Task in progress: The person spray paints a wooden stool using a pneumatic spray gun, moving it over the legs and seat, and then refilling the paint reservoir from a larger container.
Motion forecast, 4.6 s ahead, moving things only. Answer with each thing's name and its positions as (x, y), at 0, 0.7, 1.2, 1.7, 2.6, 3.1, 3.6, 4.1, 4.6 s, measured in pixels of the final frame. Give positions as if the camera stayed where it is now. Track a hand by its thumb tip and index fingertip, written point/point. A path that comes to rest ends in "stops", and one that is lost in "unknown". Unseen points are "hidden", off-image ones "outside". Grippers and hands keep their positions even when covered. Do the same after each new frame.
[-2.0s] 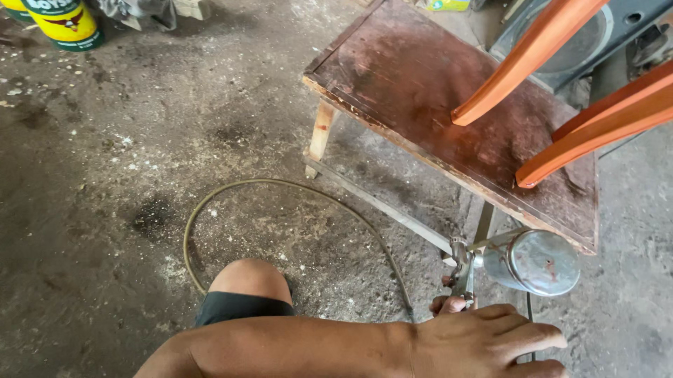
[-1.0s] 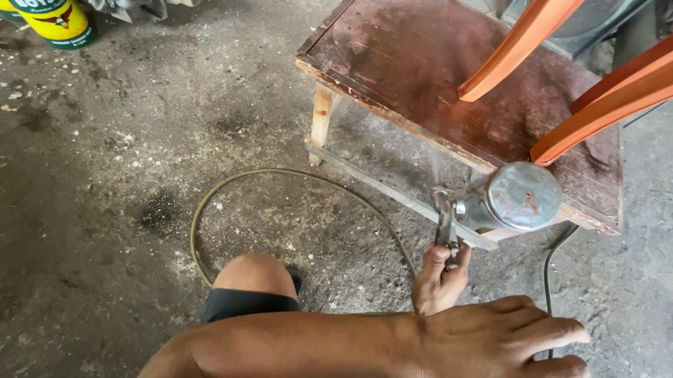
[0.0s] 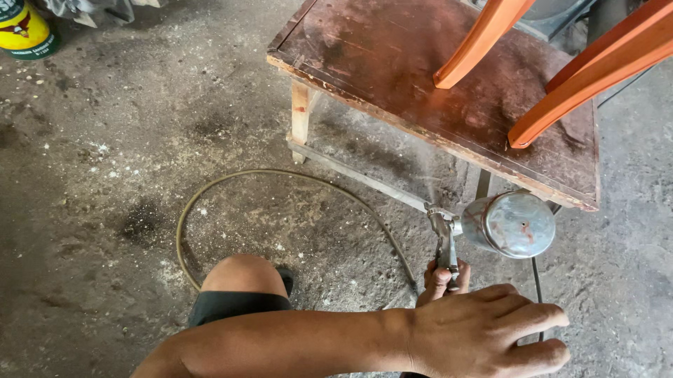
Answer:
metal spray gun with paint cup: (452, 231) (453, 239) (492, 259) (532, 210) (555, 180) outside (636, 186) outside outside
round metal cup lid: (522, 224) (520, 232) (580, 263) (659, 197) outside outside outside hidden hidden
yellowish air hose: (242, 172) (244, 172) (248, 170) (256, 168) (262, 174) (264, 177) (272, 177) (276, 180) (275, 183)
left hand: outside/(546, 349) outside/(545, 352) outside/(557, 362) (542, 332)/(552, 318) (526, 333)/(559, 313) (512, 321)/(541, 303) (511, 314)/(539, 298) stops
right hand: (446, 275)/(446, 263) (471, 282)/(465, 270) (474, 285)/(467, 275) (507, 259)/(492, 253) (546, 230)/(531, 229) (659, 265)/(618, 218) (635, 254)/(587, 246) outside/(670, 221) outside/(647, 226)

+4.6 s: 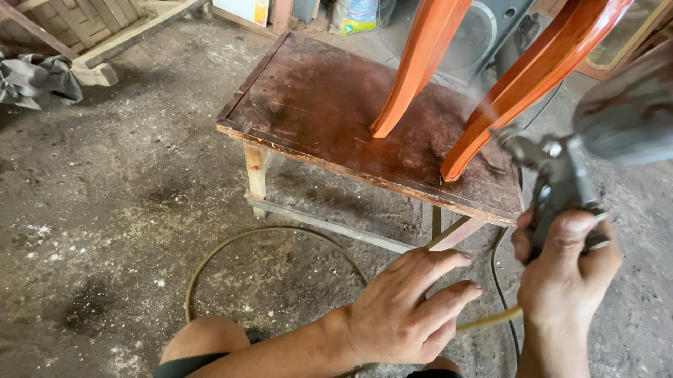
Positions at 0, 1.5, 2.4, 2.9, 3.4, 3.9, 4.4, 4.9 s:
metal spray gun with paint cup: (560, 163) (556, 123) (534, 92) (625, 144) (537, 111) (641, 183) (500, 162) (437, 201)
round metal cup lid: hidden outside outside outside outside outside (616, 103) (475, 146)
yellowish air hose: (242, 232) (228, 245) (218, 243) (221, 238) (231, 239) (237, 237) (238, 233) (243, 229)
left hand: (460, 310)/(476, 286) (416, 251)/(422, 226) (417, 256)/(423, 230) (417, 257)/(427, 232) (418, 258)/(426, 236) (416, 257)/(427, 232) (420, 255)/(430, 231) (419, 254)/(435, 225)
right hand: (582, 217)/(543, 214) (542, 193)/(515, 180) (510, 153)/(507, 157) (598, 216)/(571, 190) (522, 187)/(508, 176) (628, 257)/(586, 218) (491, 204)/(485, 209) (434, 224)/(446, 229)

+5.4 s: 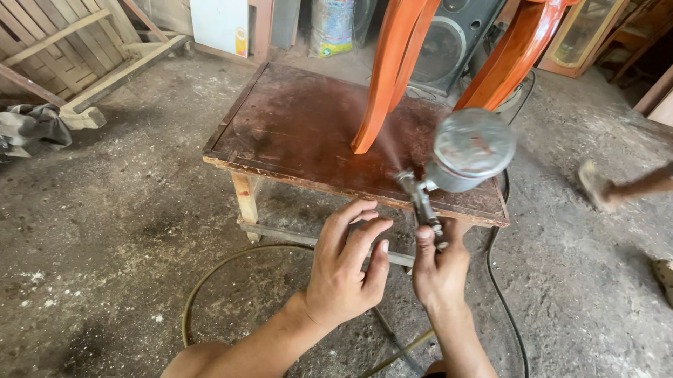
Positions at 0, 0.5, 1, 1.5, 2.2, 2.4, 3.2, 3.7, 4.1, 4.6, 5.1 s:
metal spray gun with paint cup: (423, 193) (427, 191) (497, 133) (563, 226) (636, 175) outside (430, 169) (461, 100) (382, 127) (367, 142) (355, 36)
round metal cup lid: (474, 143) (469, 132) (636, 58) outside outside outside (546, 149) (624, 95) (466, 137) (421, 150) (561, 23)
yellowish air hose: (231, 256) (226, 260) (222, 259) (230, 251) (158, 236) (138, 232) (17, 190) (87, 72) (92, 63) (97, 70) (44, 0)
left hand: (383, 243)/(385, 221) (385, 243)/(388, 220) (383, 243)/(384, 222) (385, 246)/(389, 225) (396, 341)/(396, 324) outside (18, 160)/(53, 149) (66, 76)/(105, 68) (90, 46)/(125, 45) (89, 33)/(114, 39) (90, 44)/(131, 58)
right hand: (420, 227)/(432, 229) (422, 219)/(433, 219) (489, 182)/(485, 181) (561, 293)/(537, 269) (655, 239)/(604, 216) outside (397, 177)/(398, 223) (406, 91)/(427, 159) (331, 119)/(351, 166) (320, 138)/(330, 168) outside/(281, 72)

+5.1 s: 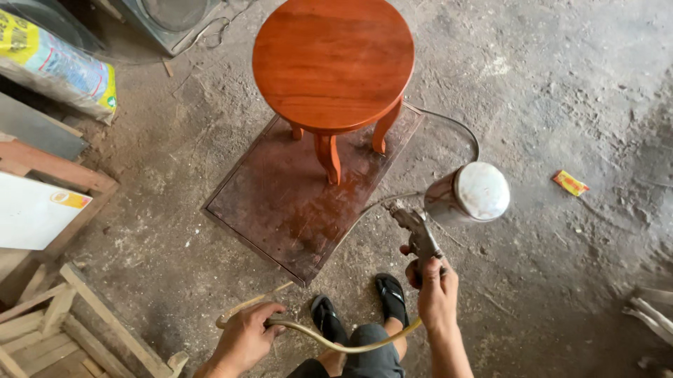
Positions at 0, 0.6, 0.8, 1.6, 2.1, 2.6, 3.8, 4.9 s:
metal spray gun with paint cup: (423, 226) (385, 207) (395, 199) (376, 230) (383, 219) (396, 213) outside outside
round metal cup lid: (483, 190) (405, 171) (422, 158) (376, 208) (396, 197) (436, 160) outside outside
yellowish air hose: (321, 339) (339, 336) (351, 333) (359, 310) (361, 311) (373, 356) outside outside
left hand: (282, 328)/(283, 308) (308, 324)/(304, 306) (316, 322)/(311, 305) (336, 321)/(328, 307) (338, 323)/(330, 309) (335, 314)/(330, 325) outside outside
right hand: (436, 260)/(410, 252) (389, 213)/(382, 227) (408, 216)/(398, 227) (379, 243)/(383, 226) (388, 231)/(389, 215) (403, 242)/(393, 230) outside outside

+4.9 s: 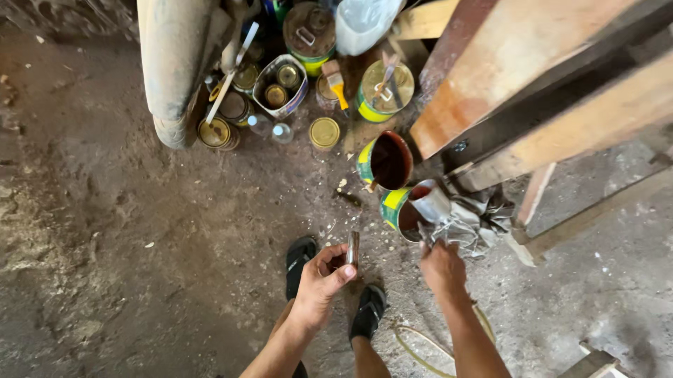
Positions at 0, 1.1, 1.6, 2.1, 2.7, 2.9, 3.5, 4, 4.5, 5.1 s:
metal spray gun with paint cup: (428, 223) (450, 203) (445, 195) (442, 235) (394, 312) (396, 315) (458, 255) (394, 238) (361, 217) (384, 230)
round metal cup lid: (353, 250) (323, 250) (330, 247) (339, 251) (322, 350) (309, 325) (325, 127) (310, 151) stops
yellowish air hose: (415, 357) (515, 299) (513, 292) (468, 327) (524, 304) (520, 339) (511, 358) (503, 376) outside (357, 315)
open green and yellow paint can: (405, 213) (405, 213) (405, 213) (405, 213) (405, 213) (405, 213) (405, 213) (405, 213) (405, 213) (447, 220)
left hand: (351, 269)/(351, 249) (319, 267)/(324, 251) (326, 264)/(331, 249) (334, 265)/(342, 254) (317, 280)/(320, 278) (313, 273)/(313, 264) (333, 135)/(313, 119) (392, 233)/(390, 243) (368, 233)/(369, 229) (386, 248)/(381, 235)
right hand: (423, 242)/(437, 250) (439, 226)/(443, 228) (437, 217)/(445, 219) (430, 259)/(446, 248) (382, 321)/(399, 310) (389, 317)/(400, 312) (454, 278)/(442, 282) (387, 256)/(402, 243) (401, 250)/(432, 234) (431, 251)/(433, 253)

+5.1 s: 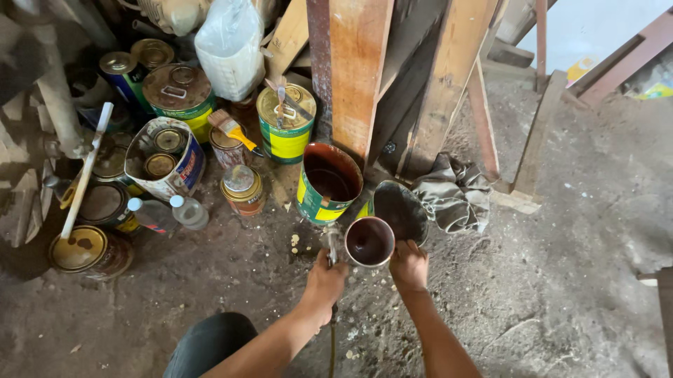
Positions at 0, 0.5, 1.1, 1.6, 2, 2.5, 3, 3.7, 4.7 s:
metal spray gun with paint cup: (335, 243) (337, 247) (346, 251) (346, 249) (350, 250) (351, 249) (352, 248) (350, 236) (324, 226)
yellowish air hose: (332, 352) (318, 355) (483, 367) (472, 362) (467, 363) (467, 359) (465, 361) (477, 369) (317, 355)
open green and yellow paint can: (395, 213) (426, 254) (459, 266) (455, 263) (457, 262) (462, 260) (465, 262) (445, 238) (406, 206)
left hand: (343, 263)/(333, 249) (343, 258)/(335, 256) (345, 260)/(341, 256) (346, 266)/(342, 258) (348, 264)/(343, 257) (349, 261)/(344, 256) (349, 260)/(340, 250) (351, 246)/(345, 243) (333, 239)/(331, 234)
right hand: (390, 250)/(393, 252) (445, 283)/(459, 282) (509, 305)/(509, 289) (505, 290)/(511, 275) (502, 288)/(507, 266) (505, 287)/(513, 263) (514, 291)/(514, 261) (468, 267)/(488, 257) (407, 235)/(425, 230)

